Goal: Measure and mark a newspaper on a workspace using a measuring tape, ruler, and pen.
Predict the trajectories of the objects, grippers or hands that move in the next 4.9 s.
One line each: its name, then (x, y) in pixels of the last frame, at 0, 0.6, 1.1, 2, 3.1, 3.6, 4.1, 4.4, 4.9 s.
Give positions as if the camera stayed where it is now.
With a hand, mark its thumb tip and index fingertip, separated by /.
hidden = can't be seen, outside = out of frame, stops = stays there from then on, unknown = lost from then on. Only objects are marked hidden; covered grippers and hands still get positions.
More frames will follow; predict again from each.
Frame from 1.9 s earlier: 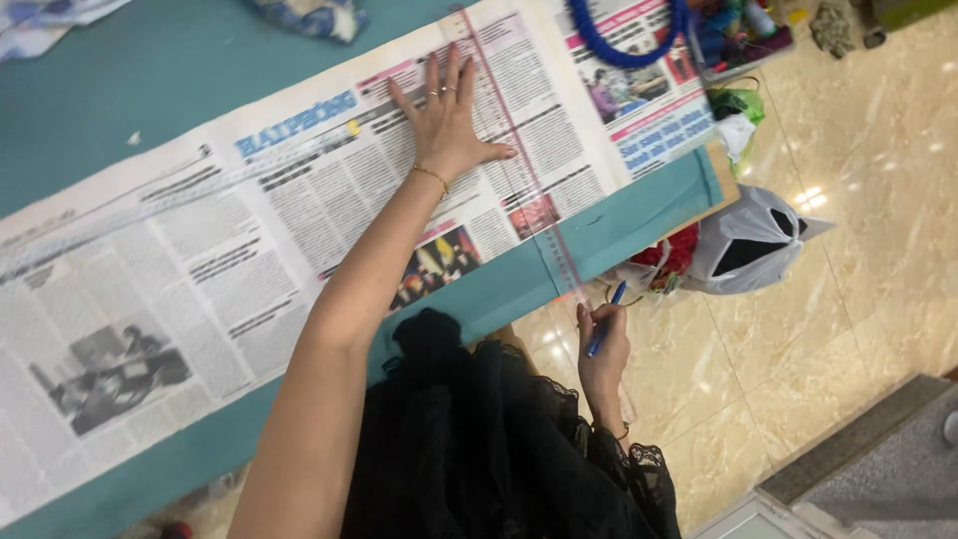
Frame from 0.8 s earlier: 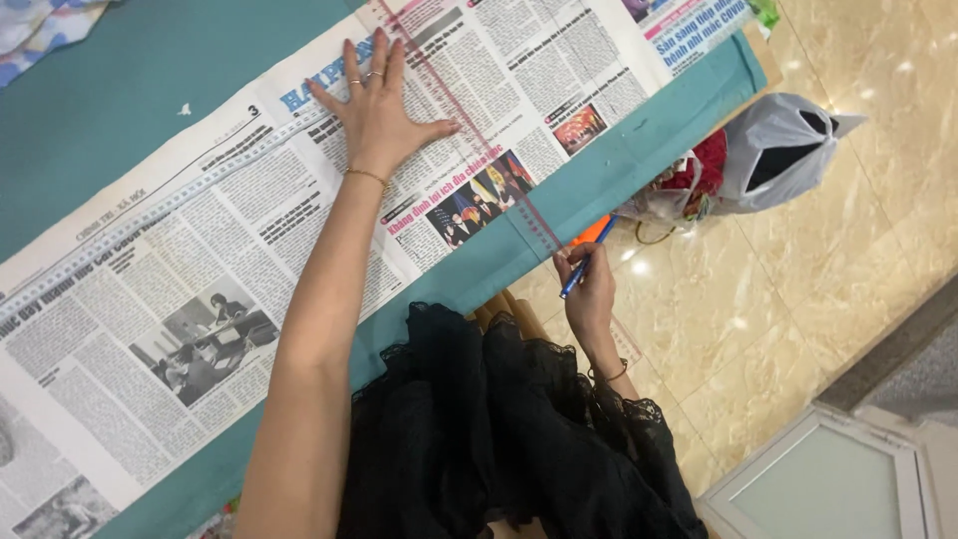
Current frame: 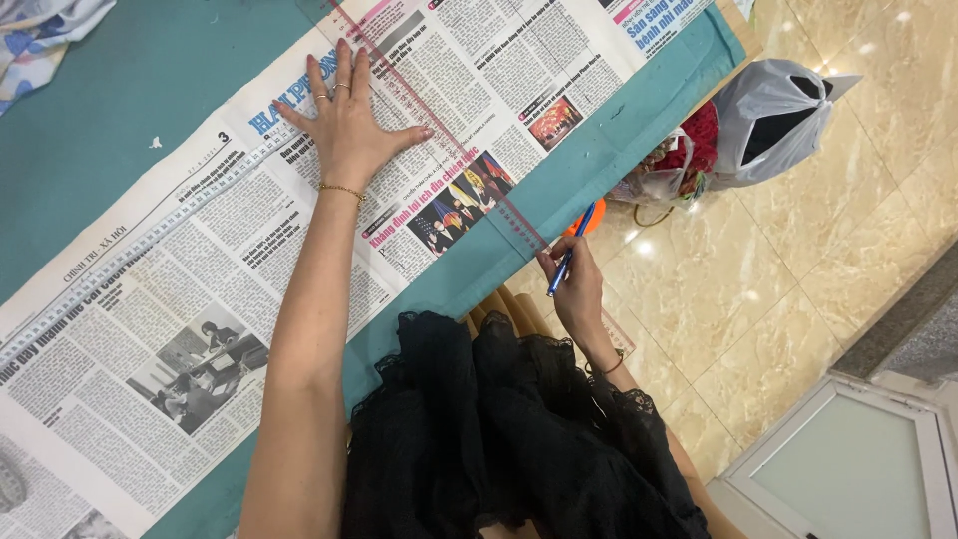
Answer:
long clear ruler with red markings: (472, 177) (469, 173) (472, 172) (469, 163) (472, 171) (470, 166) (495, 207) stops
blue pen: (570, 250) (568, 250) (579, 244) (549, 202) (506, 151) (579, 226) (575, 286) (580, 297) (597, 304)
white measuring tape with yellow tip: (105, 266) (105, 266) (105, 266) (105, 266) (105, 266) (105, 266) (105, 266) (92, 298) (40, 363)
left hand: (434, 141)/(364, 56) (435, 140)/(366, 53) (434, 138)/(363, 51) (438, 136)/(363, 49) (439, 145)/(368, 52) (429, 134)/(356, 48) (317, 185)/(256, 141) (197, 276)/(141, 258) (109, 344)/(99, 353)
right hand: (538, 254)/(558, 253) (537, 256)/(554, 252) (569, 235)/(567, 225) (542, 199)/(543, 197) (482, 146)/(491, 149) (553, 229)/(563, 227) (546, 290)/(564, 290) (549, 303)/(564, 303) (574, 310)/(586, 308)

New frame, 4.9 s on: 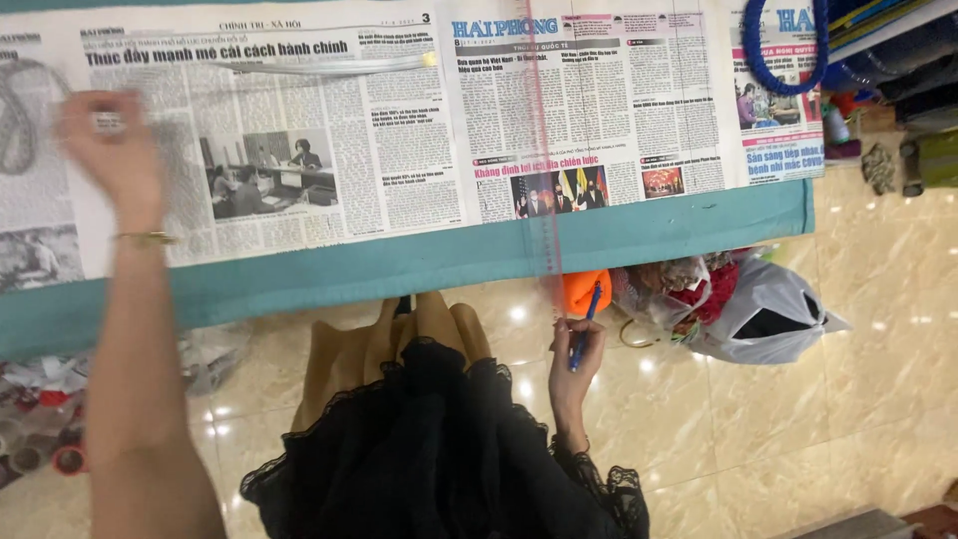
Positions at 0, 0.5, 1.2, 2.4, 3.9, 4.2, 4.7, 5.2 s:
long clear ruler with red markings: (545, 210) (517, 217) (458, 198) (461, 191) (448, 207) (355, 195) (316, 195) (319, 194)
blue pen: (584, 328) (566, 330) (517, 322) (493, 165) (501, 335) (416, 324) (360, 321) (364, 320)
white measuring tape with yellow tip: (82, 97) (60, 152) (9, 139) stops
left hand: (159, 115)/(147, 115) (165, 114)/(84, 85) (452, 143)/(443, 84) (463, 175)/(445, 79) (434, 176)/(413, 88) (336, 166)/(310, 77) (311, 164)/(293, 74) (311, 162)/(290, 72)
right hand: (561, 324)/(572, 327) (542, 327)/(553, 329) (492, 313)/(503, 319) (489, 162)/(489, 155) (471, 327)/(485, 335) (383, 324)/(397, 329) (320, 326)/(338, 321) (328, 326)/(343, 317)

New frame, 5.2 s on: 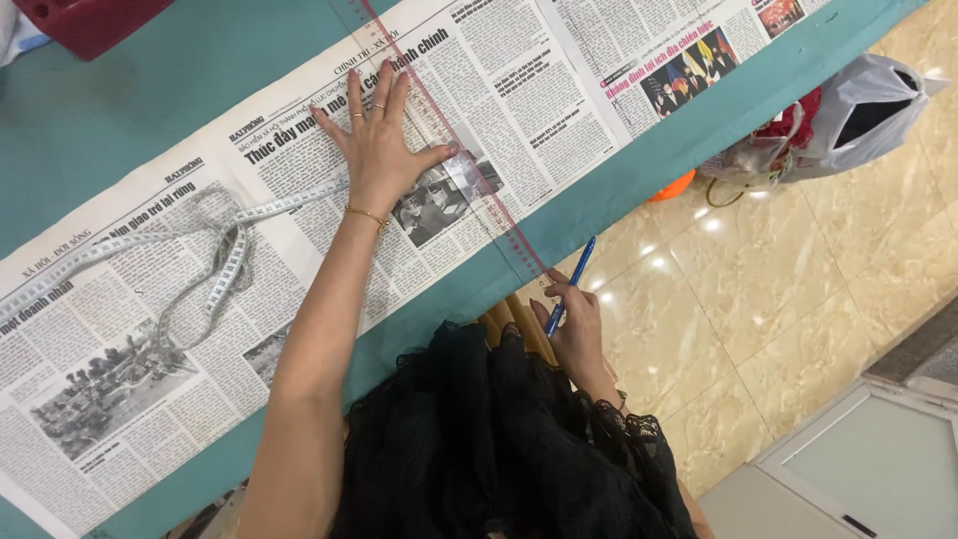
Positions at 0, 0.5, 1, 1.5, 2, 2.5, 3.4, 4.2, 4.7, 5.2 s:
long clear ruler with red markings: (476, 187) (473, 187) (480, 195) (480, 196) (481, 196) (492, 205) (646, 171) (732, 129) (728, 115) (732, 115)
blue pen: (570, 286) (533, 207) (450, 89) (473, 112) (562, 232) (582, 295) (729, 198) (812, 136) (833, 96) (827, 89)
left hand: (459, 158)/(406, 76) (459, 161)/(405, 77) (458, 169)/(404, 81) (460, 170)/(404, 85) (460, 164)/(403, 83) (471, 168)/(417, 86) (591, 133)/(567, 69) (673, 38)/(657, 3) (679, 36)/(667, 0) (681, 38)/(670, 7)
right hand: (535, 305)/(551, 291) (536, 206)/(529, 195) (442, 87)/(442, 81) (456, 104)/(464, 111) (553, 224)/(550, 222) (546, 301)/(565, 301) (686, 201)/(710, 209) (787, 143)/(788, 143) (836, 113)/(836, 81) (840, 102)/(814, 79)

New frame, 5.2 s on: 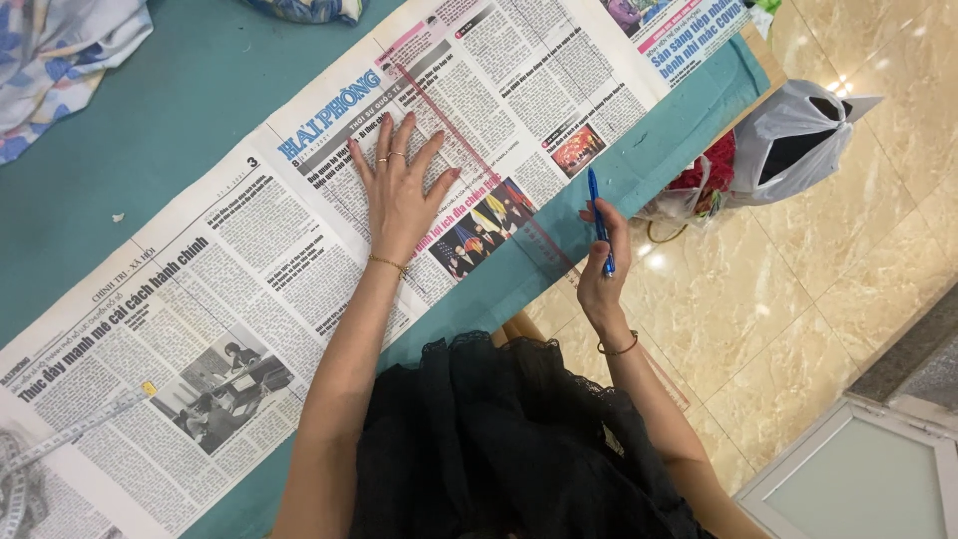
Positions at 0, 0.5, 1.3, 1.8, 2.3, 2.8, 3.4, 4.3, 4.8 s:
long clear ruler with red markings: (531, 240) (528, 243) (498, 203) (496, 200) (498, 200) (505, 201) (490, 248) (264, 223) (286, 209)
blue pen: (600, 222) (559, 153) (399, 31) (400, 28) (420, 8) (608, 240) (561, 289) (334, 190) (357, 182)
left hand: (458, 172)/(442, 141) (459, 172)/(443, 139) (456, 167)/(437, 131) (457, 166)/(441, 130) (458, 166)/(441, 129) (461, 158)/(445, 124) (389, 216)/(346, 175) (121, 342)/(52, 346) (35, 391)/outside
right hand: (602, 246)/(598, 203) (545, 153)/(545, 142) (384, 43)/(388, 45) (388, 38)/(392, 38) (407, 23)/(409, 24) (577, 244)/(585, 231) (534, 295)/(549, 289) (330, 222)/(326, 205) (346, 208)/(343, 193)

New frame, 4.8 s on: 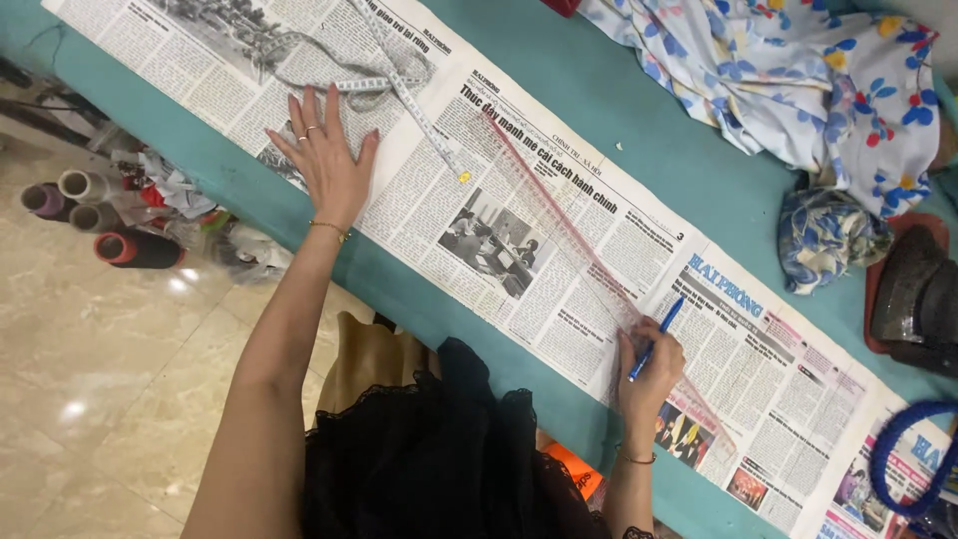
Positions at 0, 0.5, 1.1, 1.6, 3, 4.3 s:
long clear ruler with red markings: (599, 284) (623, 246) (608, 227) (616, 222) (614, 214) (633, 218)
blue pen: (654, 340) (684, 306) (762, 375) (776, 366) (795, 373) (589, 137)
left hand: (377, 135)/(334, 88) (403, 152)/(363, 106) (531, 212)/(519, 167) (536, 213)/(528, 170) (545, 210)/(530, 164) (569, 178)/(530, 143)
right hand: (622, 333)/(639, 331) (651, 303)/(671, 298) (735, 366)/(749, 366) (746, 363)/(759, 359) (771, 368)/(782, 365) (600, 140)/(590, 132)

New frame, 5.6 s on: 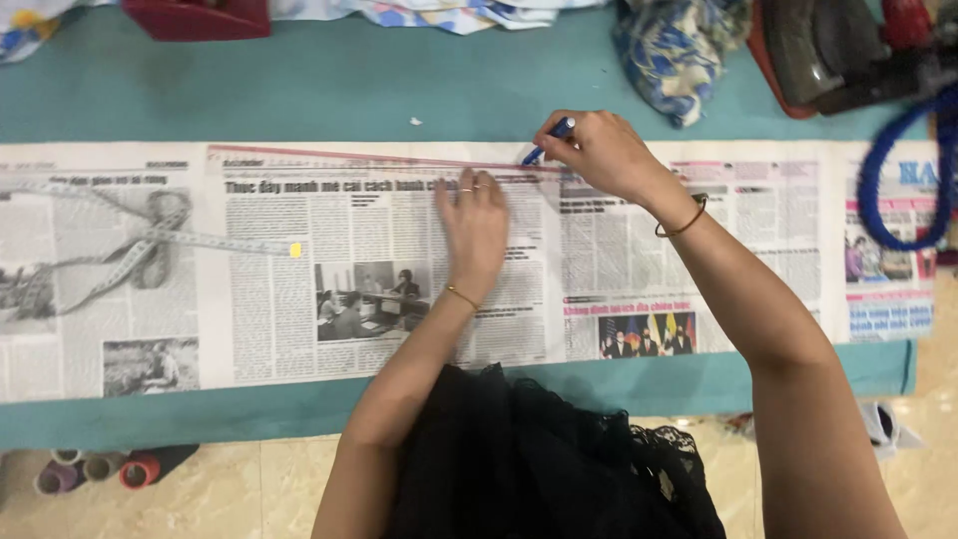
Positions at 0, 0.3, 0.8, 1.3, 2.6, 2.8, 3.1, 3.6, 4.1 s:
long clear ruler with red markings: (457, 171) (440, 172) (444, 179) (445, 158) (138, 144) (145, 144) (159, 142) (165, 147) outside
blue pen: (548, 141) (611, 142) (716, 147) (690, 195) (332, 163) (332, 163) (336, 154) (327, 155) (159, 303)
white measuring tape with yellow tip: (150, 237) (150, 237) (150, 237) (150, 237) outside outside outside outside outside
left hand: (494, 203)/(483, 175) (578, 239)/(553, 183) (581, 247)/(556, 185) (565, 234)/(548, 178) (5, 291)/outside outside outside outside outside
right hand: (539, 140)/(541, 141) (604, 142)/(604, 142) (716, 142)/(713, 144) (654, 195)/(648, 170) (291, 174)/(290, 149) (292, 177)/(294, 150) (294, 174)/(307, 145) (299, 166)/(295, 156) (136, 301)/(115, 285)

